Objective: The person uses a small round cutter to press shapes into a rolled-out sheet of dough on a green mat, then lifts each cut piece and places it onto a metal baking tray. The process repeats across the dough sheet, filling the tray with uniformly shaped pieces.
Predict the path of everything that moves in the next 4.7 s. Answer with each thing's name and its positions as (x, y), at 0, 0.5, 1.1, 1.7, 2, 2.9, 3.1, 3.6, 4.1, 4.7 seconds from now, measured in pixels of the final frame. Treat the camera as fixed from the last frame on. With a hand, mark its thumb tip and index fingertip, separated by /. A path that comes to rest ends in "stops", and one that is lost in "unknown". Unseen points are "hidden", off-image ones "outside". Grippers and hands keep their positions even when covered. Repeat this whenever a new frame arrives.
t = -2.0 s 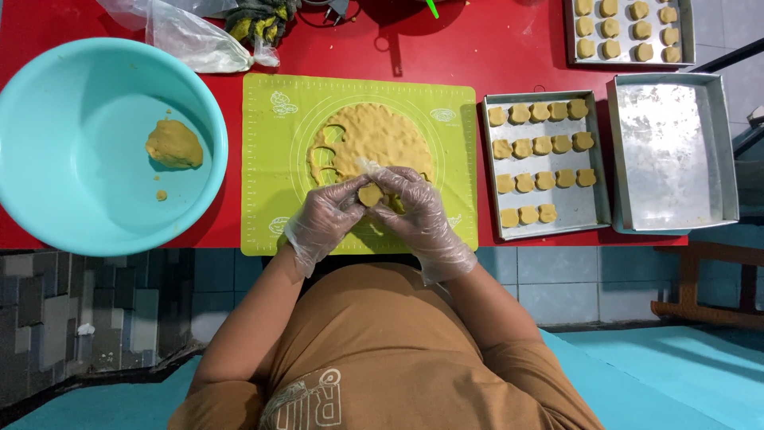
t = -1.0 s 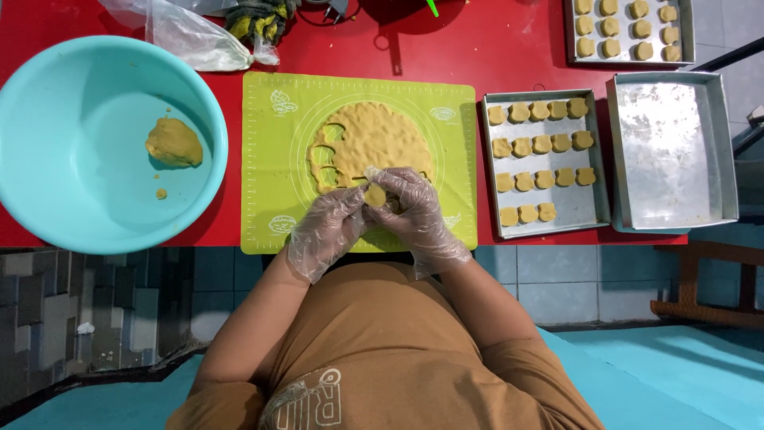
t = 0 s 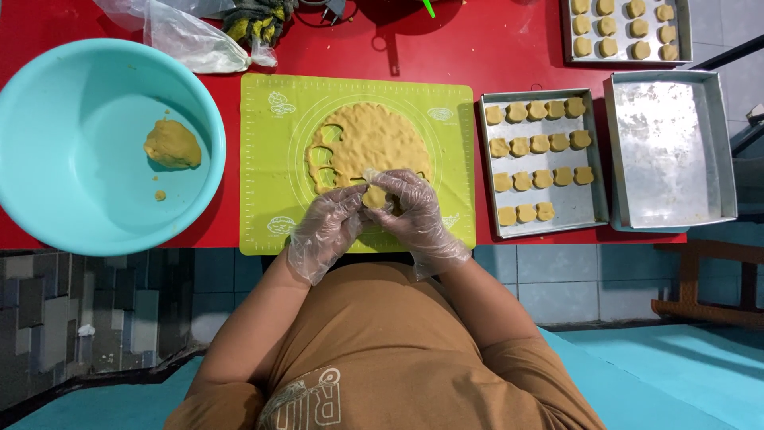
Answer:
cut yellow dough piece: (375, 197) (375, 200) (372, 204) (373, 204) (385, 203) (574, 205) (574, 207) (571, 208) stops
left hand: (366, 196)/(370, 185) (365, 195)/(368, 186) (363, 194)/(368, 190) (363, 199)/(362, 197) stops
right hand: (363, 208)/(371, 175) (364, 207)/(369, 177) (359, 212)/(362, 179) (360, 219)/(366, 182) (372, 216)/(382, 178) (570, 217)/(561, 196) (570, 218)/(564, 193) (565, 216)/(565, 196) (562, 215)/(563, 194) (577, 210)/(574, 191)

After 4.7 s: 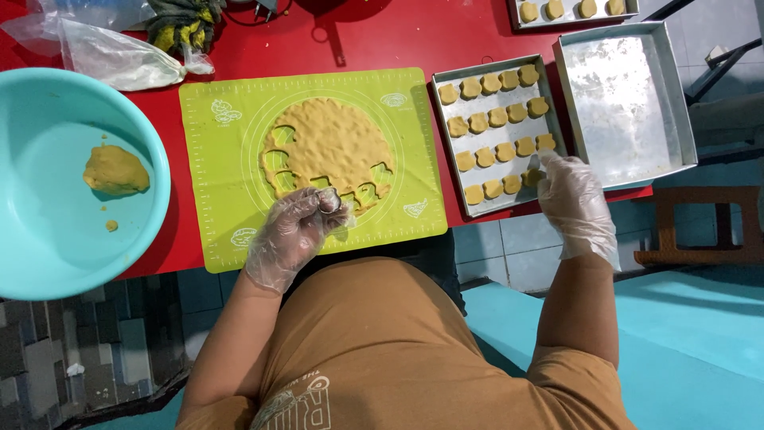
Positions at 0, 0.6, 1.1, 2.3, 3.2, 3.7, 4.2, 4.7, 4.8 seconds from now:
small metal cookie cutter: (328, 202) (349, 222) (363, 188) (338, 179) stops
left hand: (317, 200)/(321, 197) (343, 217)/(344, 218) (295, 198)/(298, 196) (304, 184)/(295, 177) stops
right hand: (539, 179)/(535, 160) (363, 242)/(360, 206) (363, 195)/(359, 168) (339, 194)/(328, 168) (349, 187)/(331, 166) (343, 188)/(331, 170) (337, 189)/(325, 175) (338, 186)/(331, 175) (338, 189)/(333, 177)

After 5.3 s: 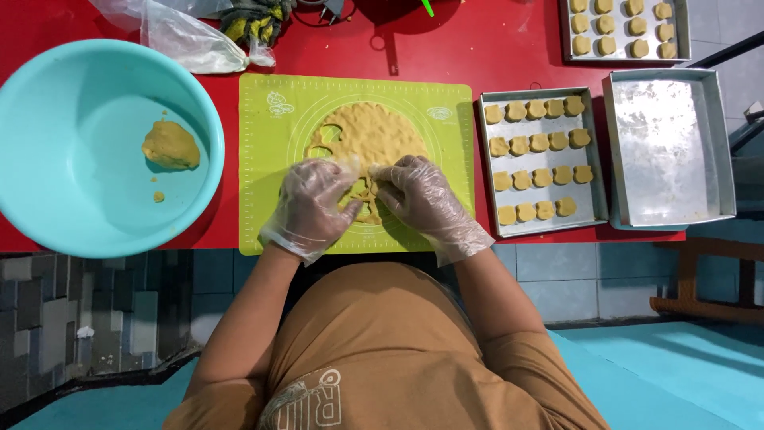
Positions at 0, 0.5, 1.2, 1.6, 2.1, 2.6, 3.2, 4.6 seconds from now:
small metal cookie cutter: (381, 183) (381, 184) (380, 183) (381, 187) (379, 187) (380, 189) (378, 202) (373, 210)
cut yellow dough piece: hidden hidden hidden hidden (379, 188) (380, 189) (376, 204) (377, 209)
left hand: (361, 198)/(350, 181) (381, 206)/(364, 171) (371, 198)/(361, 180) (374, 208)/(361, 172) (378, 201)/(355, 170) (380, 205)/(367, 173) (375, 193)/(374, 185) (364, 202)/(371, 200)
right hand: (374, 191)/(376, 184) (371, 203)/(384, 190) (353, 197)/(382, 182) (379, 188)/(384, 186) (382, 192)/(382, 187) (394, 181)/(385, 176) (385, 195)/(378, 195) (364, 219)/(376, 190)

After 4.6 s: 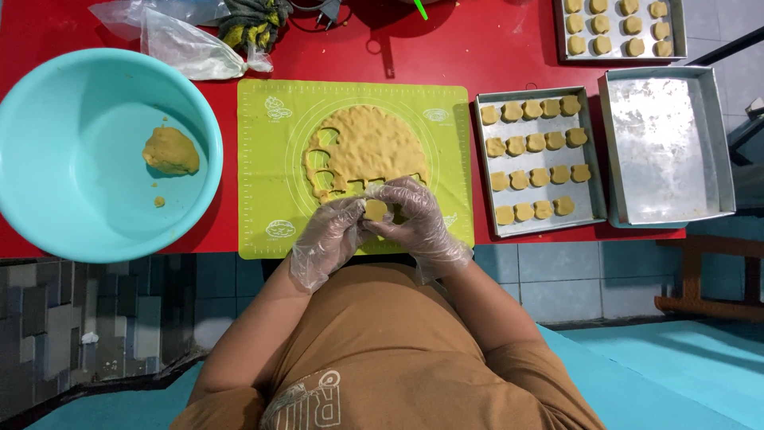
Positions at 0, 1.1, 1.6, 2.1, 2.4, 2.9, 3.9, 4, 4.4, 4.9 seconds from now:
cut yellow dough piece: (375, 210) (377, 208) (376, 207) (398, 199) (481, 188) (621, 190) (586, 199) (587, 200) (594, 210) (594, 210)
right hand: (361, 220)/(372, 192) (363, 219)/(373, 193) (362, 219)/(370, 187) (382, 213)/(395, 186) (483, 191)/(485, 167) (617, 191)/(618, 173) (578, 197)/(593, 191) (573, 195)/(586, 194) (603, 212)/(603, 194) (577, 214)/(566, 245)

